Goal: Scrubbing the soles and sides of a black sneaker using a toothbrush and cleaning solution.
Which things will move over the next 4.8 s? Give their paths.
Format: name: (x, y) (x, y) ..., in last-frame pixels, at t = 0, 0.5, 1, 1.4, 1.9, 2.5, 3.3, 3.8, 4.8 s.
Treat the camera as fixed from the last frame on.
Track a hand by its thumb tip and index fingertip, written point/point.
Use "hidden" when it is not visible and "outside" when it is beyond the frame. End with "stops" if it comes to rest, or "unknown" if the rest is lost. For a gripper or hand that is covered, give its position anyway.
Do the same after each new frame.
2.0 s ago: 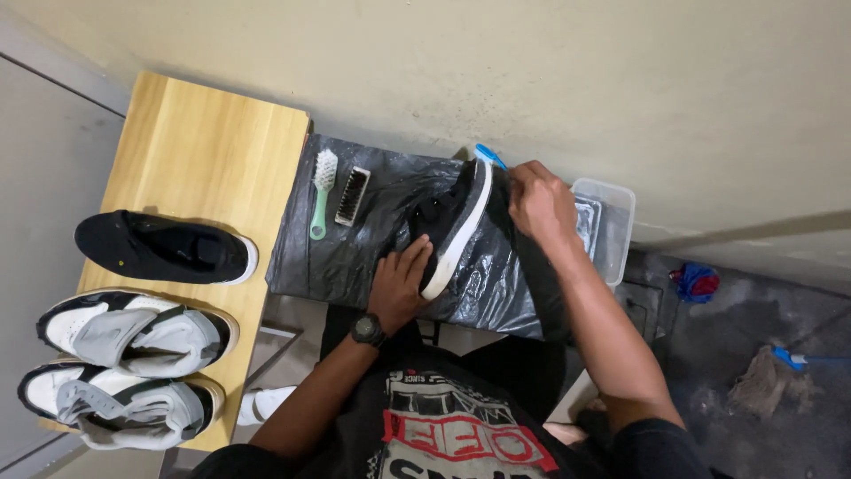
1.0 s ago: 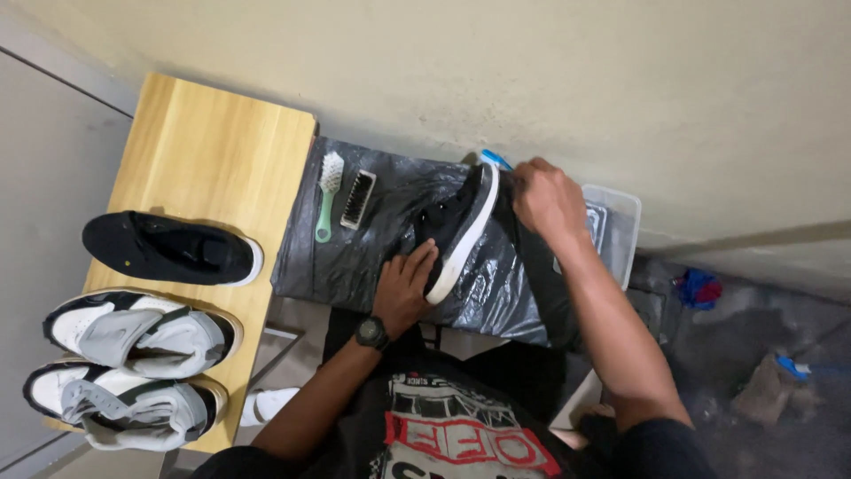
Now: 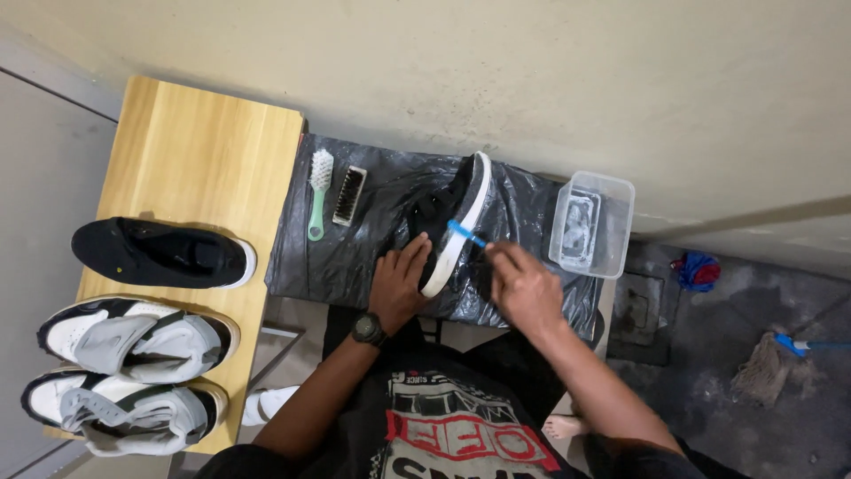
blue toothbrush: (479, 241) (504, 176) (500, 189) (459, 272) (477, 251) (452, 302) (504, 181) (506, 186) (502, 174)
right hand: (499, 266)/(487, 256) (515, 203)/(511, 195) (514, 214)/(503, 203) (474, 292)/(464, 284) (490, 270)/(481, 263) (473, 321)/(463, 315) (510, 203)/(503, 196) (510, 216)/(504, 204) (510, 198)/(502, 186)

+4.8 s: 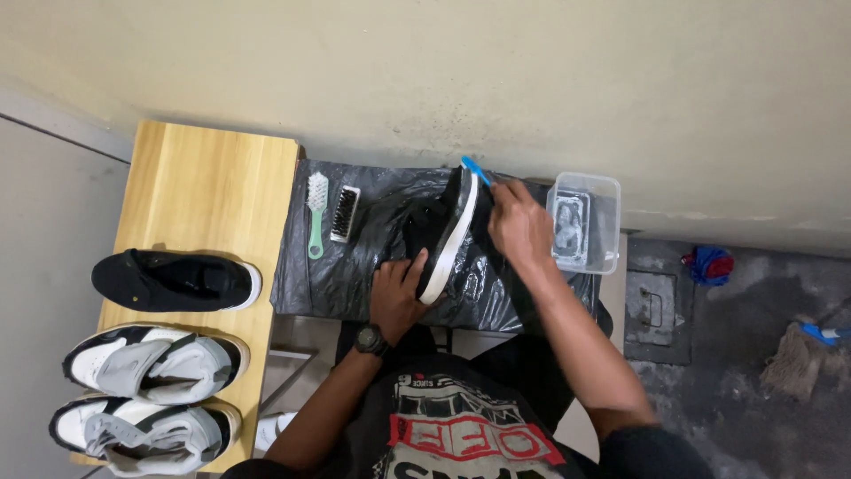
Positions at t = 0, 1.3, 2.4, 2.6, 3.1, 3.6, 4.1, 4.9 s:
black sneaker with white sole: (443, 234) (462, 250) (468, 250) (468, 248) (462, 247) (455, 246) (459, 253) (448, 259)
blue toothbrush: (487, 181) (505, 258) (511, 266) (506, 278) (496, 284) (564, 226) (587, 215) (579, 217)
left hand: (435, 283)/(426, 249) (474, 302)/(450, 245) (478, 312)/(462, 235) (480, 309)/(463, 229) (481, 313)/(458, 225) (466, 323)/(420, 220) (458, 307)/(437, 237) (425, 241)/(418, 213)
right hand: (497, 203)/(489, 192) (514, 274)/(510, 275) (527, 278)/(522, 286) (523, 294)/(518, 300) (512, 293)/(503, 305) (573, 264)/(569, 246) (588, 239)/(580, 230) (587, 254)/(580, 228)

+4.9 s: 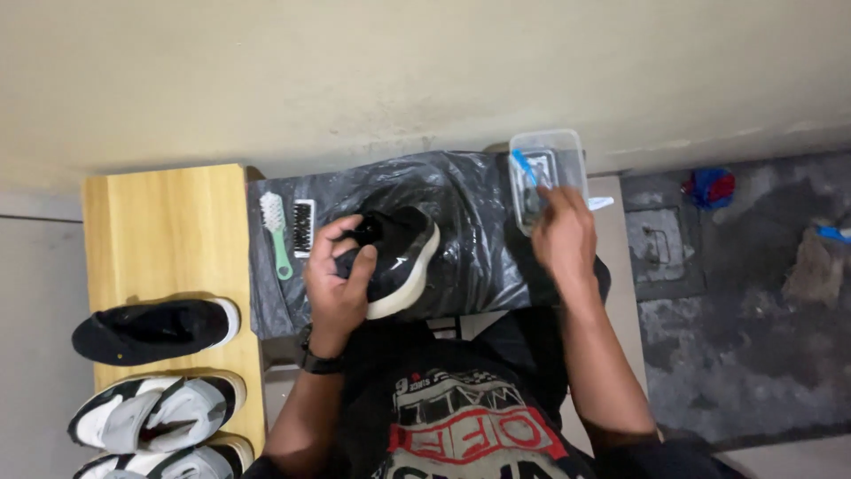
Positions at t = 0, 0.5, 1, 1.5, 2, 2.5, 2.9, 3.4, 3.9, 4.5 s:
black sneaker with white sole: (394, 258) (401, 258) (403, 259) (403, 261) (394, 256) (400, 260) (398, 262) (398, 265) (396, 233) (402, 237)
blue toothbrush: (533, 178) (426, 293) (426, 293) (417, 275) (438, 306) (421, 287) (421, 283) (434, 268) (552, 177) (533, 173)
left hand: (364, 247)/(351, 218) (370, 245)/(374, 222) (349, 249)/(380, 224) (360, 242)/(382, 214) (345, 225)/(363, 205) (357, 226)/(379, 207) (346, 242)/(366, 212) (374, 254)/(369, 217) (424, 275)/(425, 262) (403, 276)/(403, 258)
right hand: (549, 216)/(538, 189) (445, 312)/(431, 300) (446, 312)/(434, 305) (439, 292)/(422, 287) (469, 325)/(453, 312) (448, 301)/(428, 291) (439, 300)/(426, 297) (453, 286)/(441, 279) (561, 212)/(556, 191) (542, 195)/(534, 188)

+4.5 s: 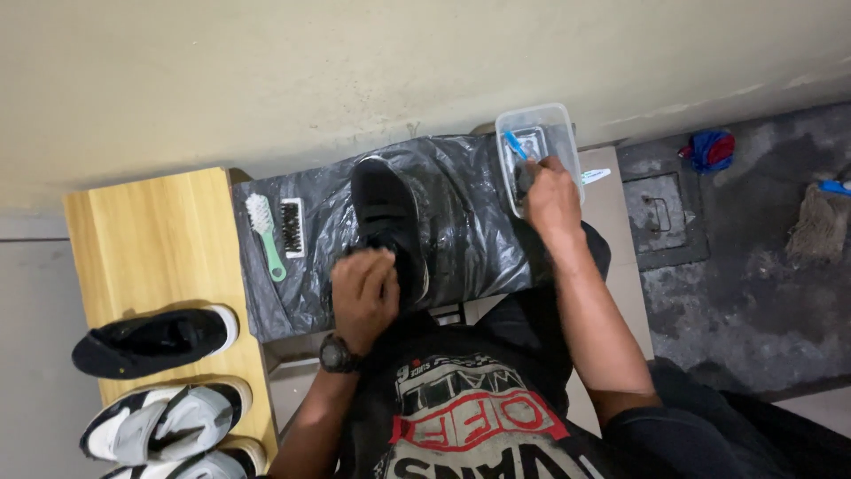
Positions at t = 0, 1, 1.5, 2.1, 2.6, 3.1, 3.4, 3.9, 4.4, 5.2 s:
blue toothbrush: (523, 154) (416, 247) (418, 261) (463, 242) (543, 145) (516, 156) (513, 173) (414, 234) (403, 228) (428, 266)
left hand: (394, 272)/(392, 253) (385, 232)/(382, 222) (386, 228)/(378, 226) (401, 244)/(392, 227) (394, 247)/(386, 221) (396, 251)/(388, 219) (395, 250)/(388, 217) (395, 250)/(389, 218) (391, 250)/(378, 213) (389, 252)/(378, 212)
right hand: (534, 176)/(525, 169) (436, 263)/(424, 257) (438, 281)/(427, 274) (480, 271)/(470, 259) (551, 176)/(544, 162) (532, 190)/(520, 166) (537, 210)/(520, 185) (443, 252)/(422, 246) (427, 238)/(413, 235) (457, 284)/(439, 279)

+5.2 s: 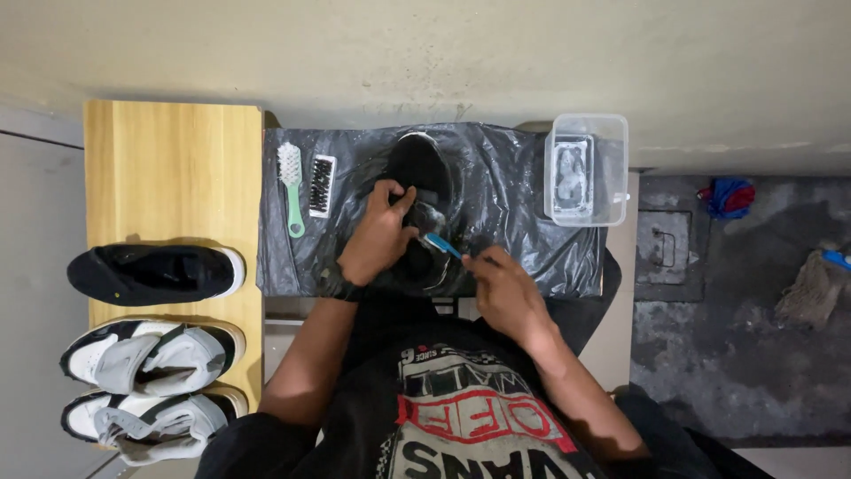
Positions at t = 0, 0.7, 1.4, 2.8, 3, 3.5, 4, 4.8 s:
blue toothbrush: (455, 253) (458, 255) (464, 209) (443, 190) (438, 164) (454, 201) (591, 168) (582, 167)
left hand: (417, 231)/(414, 188) (408, 208)/(414, 184) (406, 215)/(417, 183) (411, 204)/(413, 202) stops
right hand: (480, 277)/(462, 268) (480, 275)/(464, 270) (483, 232)/(470, 219) (463, 206)/(450, 200) (467, 186)/(448, 174) (474, 219)/(458, 210) (596, 204)/(593, 185) (596, 200)/(587, 173)

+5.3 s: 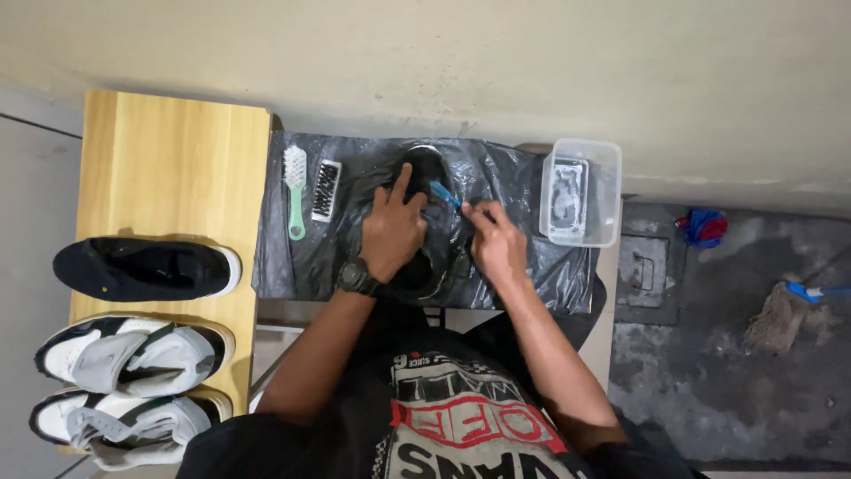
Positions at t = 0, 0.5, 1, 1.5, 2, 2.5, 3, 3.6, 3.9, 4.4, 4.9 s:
blue toothbrush: (457, 202) (450, 162) (457, 188) (450, 162) (456, 208) (463, 169) (456, 211) (455, 187) (456, 157) (465, 207) (461, 169)
right hand: (479, 226)/(461, 209) (473, 180)/(458, 176) (474, 198)/(472, 201) (461, 173)/(457, 174) (467, 214)/(470, 221) (477, 184)/(471, 184) (470, 222)/(468, 225) (472, 197)/(466, 200) (473, 173)/(466, 173) (475, 219)/(474, 222) (475, 180)/(472, 182)

